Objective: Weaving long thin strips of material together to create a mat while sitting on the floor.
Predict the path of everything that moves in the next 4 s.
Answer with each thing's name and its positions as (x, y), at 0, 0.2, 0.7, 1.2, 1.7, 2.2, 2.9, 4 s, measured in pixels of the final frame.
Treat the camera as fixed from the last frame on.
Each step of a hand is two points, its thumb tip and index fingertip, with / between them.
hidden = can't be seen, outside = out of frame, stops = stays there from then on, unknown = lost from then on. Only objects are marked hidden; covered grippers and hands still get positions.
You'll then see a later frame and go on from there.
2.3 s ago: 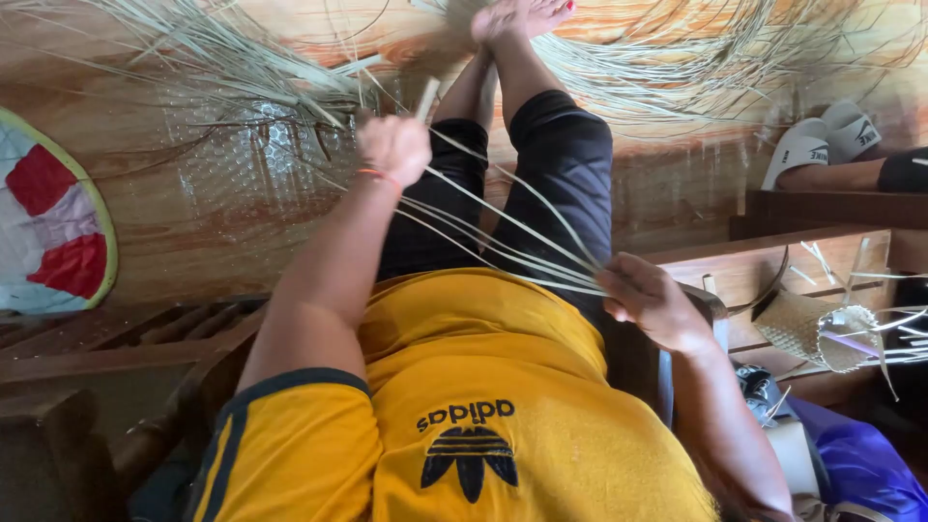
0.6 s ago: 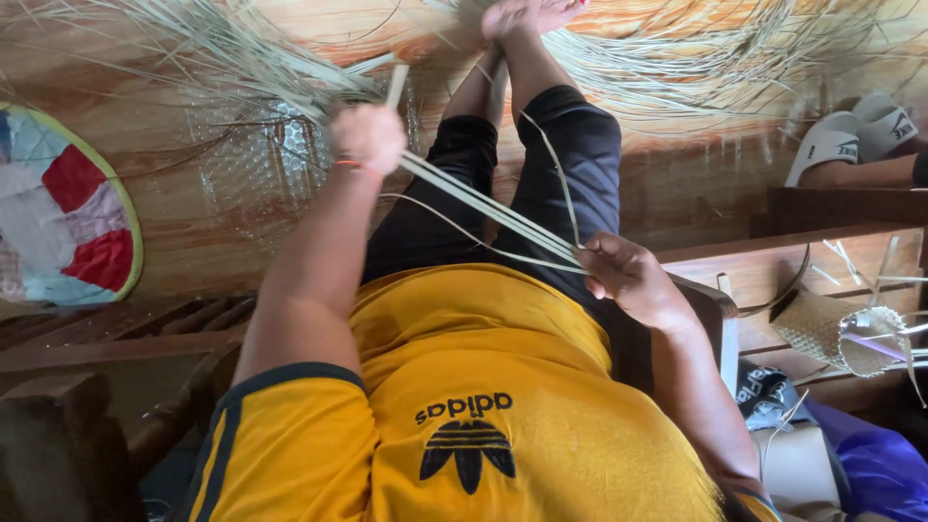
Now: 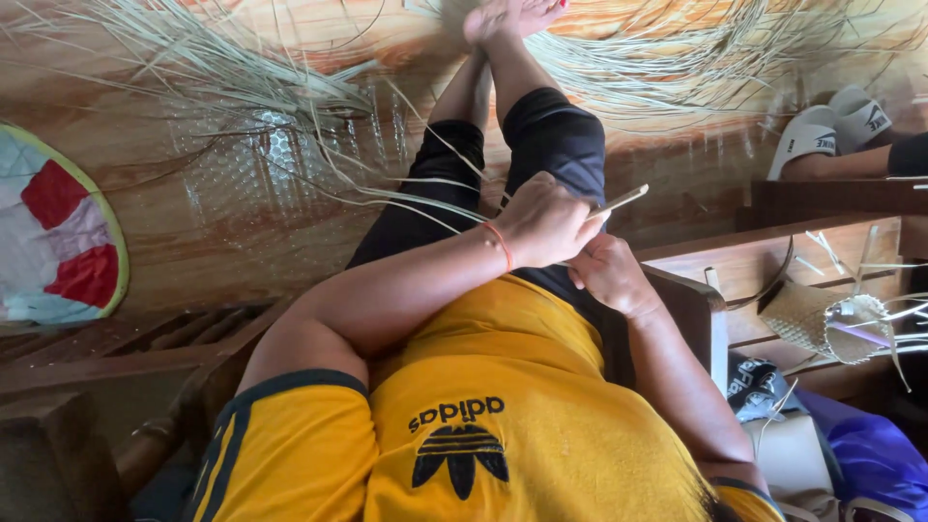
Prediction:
flat bamboo scraper: (609, 206) (610, 209) (511, 139) (350, 46) (585, 321) (574, 281) (549, 308) (462, 164)
small bunch of pale leaf strips: (471, 215) (466, 206) (488, 231) (524, 179) (545, 182) (523, 157) (490, 153) (490, 179)
left hand: (601, 220)/(572, 228) (596, 222)/(573, 227) (508, 162)/(493, 172) (373, 67)/(384, 63) (601, 322)/(586, 294) (584, 267)/(579, 249) (554, 294)/(564, 270) (503, 154)/(522, 182)
right hand: (564, 251)/(566, 274) (564, 263)/(565, 280) (554, 254)/(552, 276) (614, 217)/(605, 226) (600, 198)/(566, 217) (530, 213)/(539, 184) (507, 223)/(503, 209) (539, 150)/(536, 139)

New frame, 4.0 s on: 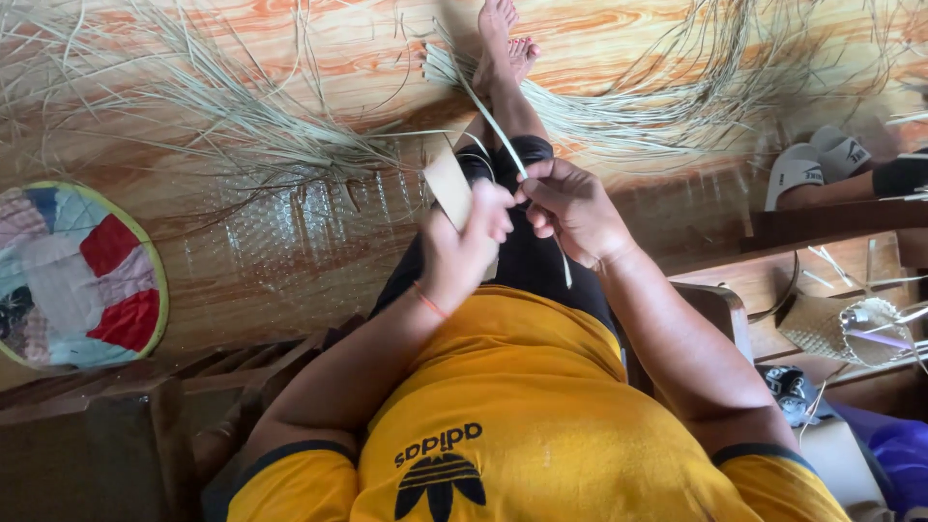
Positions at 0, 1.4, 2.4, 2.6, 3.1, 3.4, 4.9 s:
flat bamboo scraper: (455, 200) (328, 136) (260, 136) (265, 137) (275, 149) (485, 180) (463, 172)
single pale leaf strip: (510, 151) (439, 147) (421, 175) (423, 178) (435, 185) (506, 226) (546, 154)
left hand: (492, 189)/(511, 212) (367, 112)/(362, 99) (238, 104)/(257, 136) (246, 107)/(261, 142) (271, 127)/(297, 142) (492, 189)/(485, 215) (478, 173)/(497, 165)
right hand: (528, 182)/(526, 173) (557, 207)/(550, 197) (594, 216)/(588, 210) (595, 216)/(590, 210) (564, 222)/(563, 222) (523, 238)/(524, 240) (529, 177)/(525, 172)

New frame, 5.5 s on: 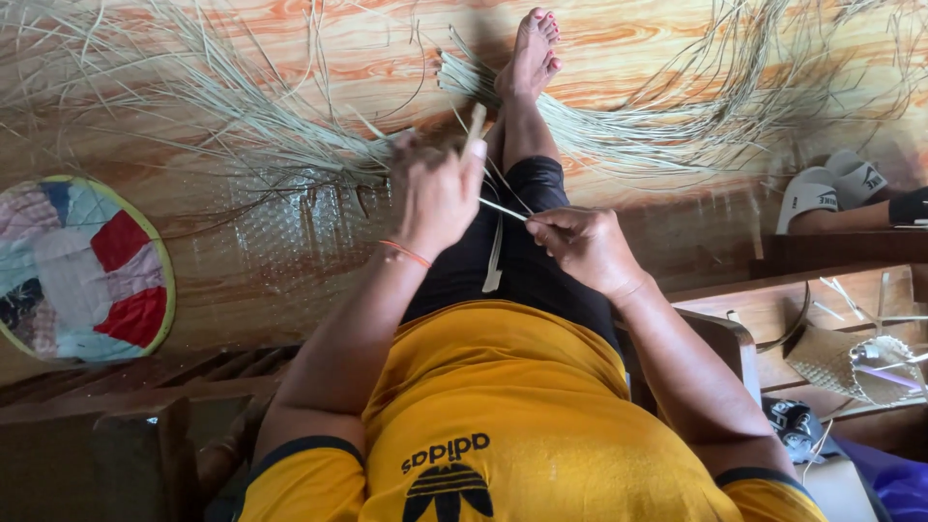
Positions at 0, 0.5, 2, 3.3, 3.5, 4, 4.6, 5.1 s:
flat bamboo scraper: (473, 136) (528, 181) (311, 173) (532, 211) (490, 176) (349, 113) (524, 196) (531, 191)
single pale leaf strip: (496, 207) (523, 239) (524, 260) (540, 234) (528, 220) (464, 144) (533, 226) (530, 234)
left hand: (489, 144)/(472, 153) (526, 197)/(511, 208) (312, 190)/(316, 204) (541, 245)/(534, 238) (536, 183)/(532, 188) (382, 85)/(390, 79) (536, 201)/(516, 220) (531, 206)/(519, 215)
right hand: (537, 230)/(528, 223) (521, 252)/(524, 264) (567, 273)/(562, 276) (554, 216)/(573, 228) (556, 187)/(568, 161) (559, 219)/(556, 211) (536, 235)/(536, 237) (526, 246)/(526, 251)

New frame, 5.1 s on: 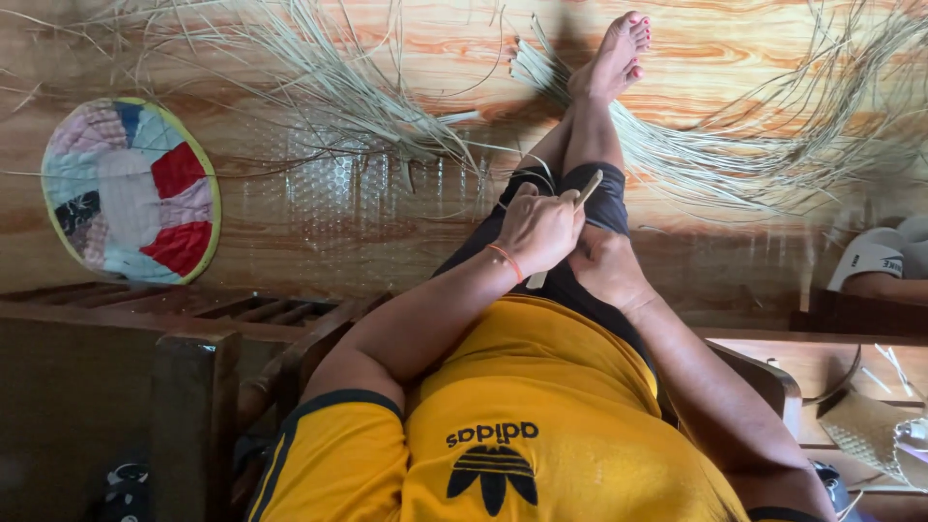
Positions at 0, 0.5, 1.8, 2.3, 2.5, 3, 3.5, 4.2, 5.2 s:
flat bamboo scraper: (586, 193) (390, 123) (390, 129) (605, 207) (567, 177) (581, 192) (578, 184) (581, 214) (570, 188)
single pale leaf strip: (576, 236) (510, 212) (536, 217) (589, 253) (568, 244) (634, 243) (567, 238) (568, 252) (570, 248)
left hand: (583, 208)/(568, 216) (393, 142)/(391, 149) (391, 151)/(386, 170) (610, 212)/(583, 231) (565, 193)/(552, 204) (562, 206)/(555, 211) (571, 200)/(552, 211) (594, 221)/(574, 249) (568, 195)/(550, 216)
right hand: (569, 248)/(567, 253) (643, 257)/(636, 272) (678, 253)/(681, 257) (587, 268)/(586, 264) (591, 257)/(584, 267) (682, 253)/(703, 233) (569, 254)/(567, 258) (568, 250)/(574, 258) (585, 262)/(582, 266)

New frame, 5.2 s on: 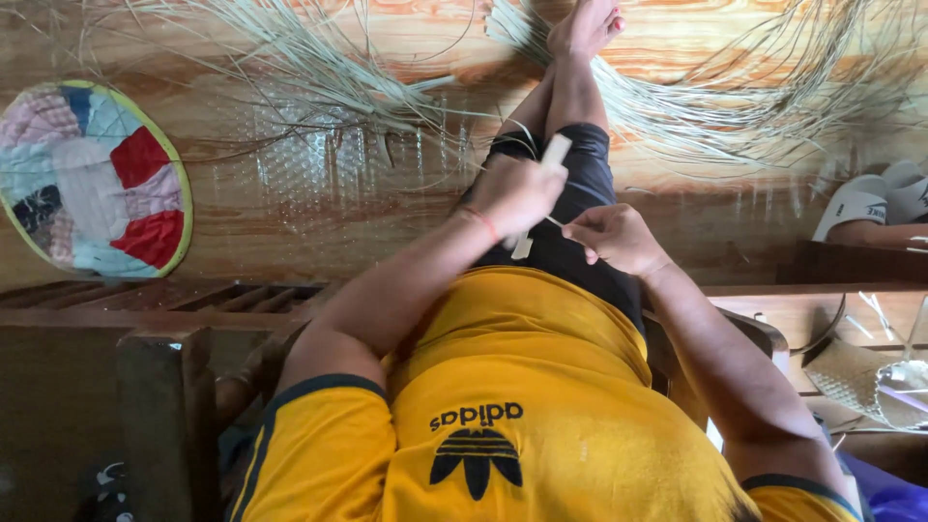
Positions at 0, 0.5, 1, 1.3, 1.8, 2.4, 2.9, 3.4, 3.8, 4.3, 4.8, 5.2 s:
flat bamboo scraper: (551, 160) (508, 150) (560, 154) (557, 153) (367, 107) (549, 181) (361, 132) (585, 165) (392, 116) (572, 161) (395, 116) (518, 150)
single pale leaf strip: (555, 222) (546, 225) (577, 213) (561, 209) (477, 201) (544, 219) (504, 204) (572, 223) (496, 191) (581, 182) (506, 196) (559, 157)
left hand: (550, 167)/(533, 191) (495, 168)/(491, 185) (546, 165)/(536, 174) (546, 171)/(535, 179) (364, 123)/(360, 140) (558, 189)/(551, 215) (359, 149)/(351, 152) (590, 173)/(565, 189) (403, 115)/(392, 156) (586, 165)/(569, 168) (399, 133)/(391, 148) (541, 157)/(517, 185)
right hand: (572, 235)/(570, 239) (600, 250)/(592, 253) (556, 216)/(558, 201) (548, 218)/(546, 218) (571, 241)/(566, 241) (535, 212)/(550, 220) (584, 209)/(587, 212) (565, 208)/(561, 208) (596, 221)/(590, 221) (575, 188)/(575, 189) (603, 221)/(602, 226) (576, 176)/(574, 175)

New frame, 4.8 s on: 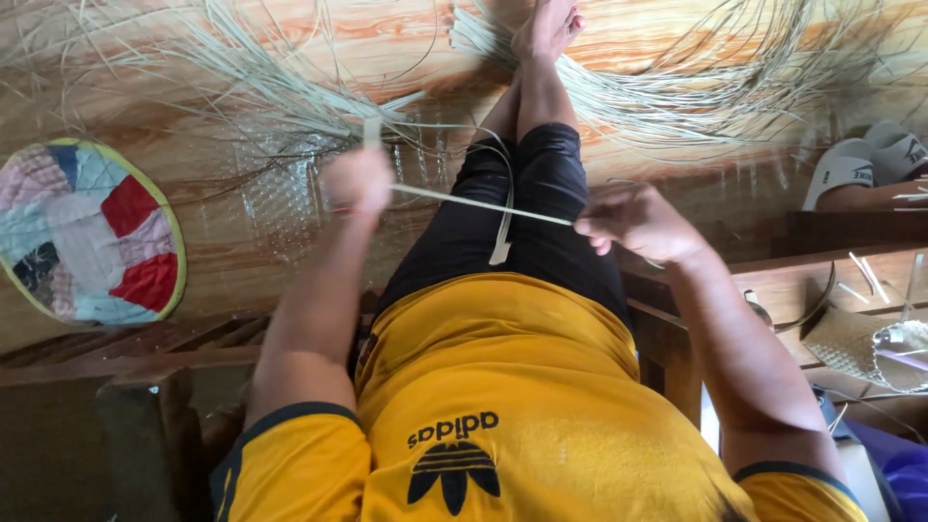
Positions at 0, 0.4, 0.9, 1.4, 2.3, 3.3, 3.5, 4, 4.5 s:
flat bamboo scraper: (371, 139) (491, 160) (326, 111) (426, 143) (305, 169) (404, 105) (441, 112) (534, 151) (389, 143)
single pale leaf strip: (486, 206) (531, 163) (458, 148) (501, 190) (521, 173) (509, 170) (514, 170) (538, 205) (579, 178)
left hand: (377, 155)/(371, 171) (514, 165)/(493, 194) (347, 106)/(338, 103) (444, 142)/(438, 151) (315, 172)/(311, 196) (414, 100)/(406, 128) (449, 105)/(439, 135) (535, 158)/(522, 182) (397, 163)/(394, 179)
right hand: (581, 221)/(580, 227) (549, 180)/(549, 179) (602, 214)/(600, 210) (560, 213)/(558, 210) (723, 146)/(716, 144) (608, 215)/(602, 217) (583, 209)/(580, 208) (546, 213)/(548, 215) (894, 186)/(897, 199)

